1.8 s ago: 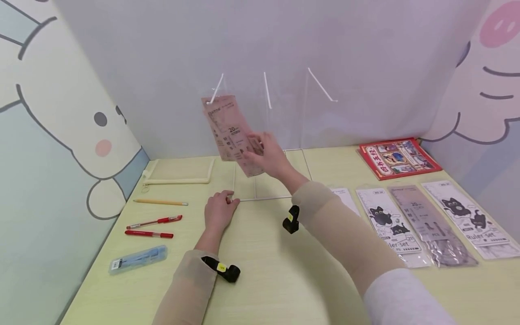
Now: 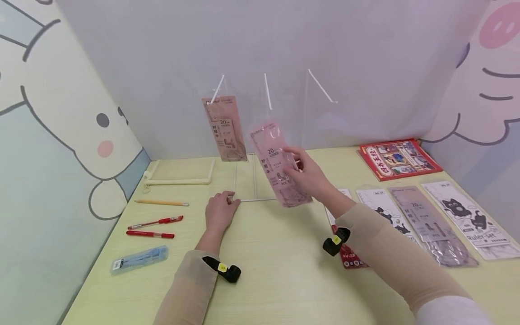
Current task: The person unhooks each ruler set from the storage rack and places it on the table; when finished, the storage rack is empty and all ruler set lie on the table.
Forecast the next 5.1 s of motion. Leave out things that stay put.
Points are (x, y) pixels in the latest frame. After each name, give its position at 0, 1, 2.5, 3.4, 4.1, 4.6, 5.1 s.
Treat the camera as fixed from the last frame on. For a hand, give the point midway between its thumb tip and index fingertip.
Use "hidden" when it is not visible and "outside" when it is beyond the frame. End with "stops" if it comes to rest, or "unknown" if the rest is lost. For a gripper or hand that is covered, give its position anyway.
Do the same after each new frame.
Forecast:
pink ruler set packet: (279, 165) (303, 216) (317, 240) stops
pink ruler set packet: (225, 128) (225, 128) (225, 128) (225, 128) (227, 127) (231, 125) (246, 124)
right hand: (284, 157) (304, 210) (318, 239) (264, 172) (232, 145) (231, 143) (248, 133)

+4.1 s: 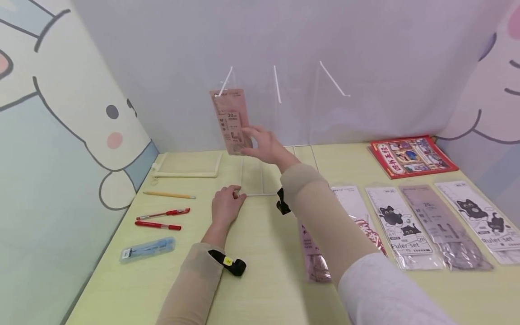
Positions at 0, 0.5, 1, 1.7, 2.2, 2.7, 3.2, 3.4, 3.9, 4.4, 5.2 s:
pink ruler set packet: (232, 122) (232, 122) (246, 121) (248, 127) (245, 133) (243, 137) (247, 136) (260, 141) (279, 156) (285, 182) (279, 226)
right hand: (239, 139) (238, 137) (255, 128) (257, 124) (254, 130) (254, 135) (258, 132) (268, 135) (289, 150) (292, 177) (284, 220)

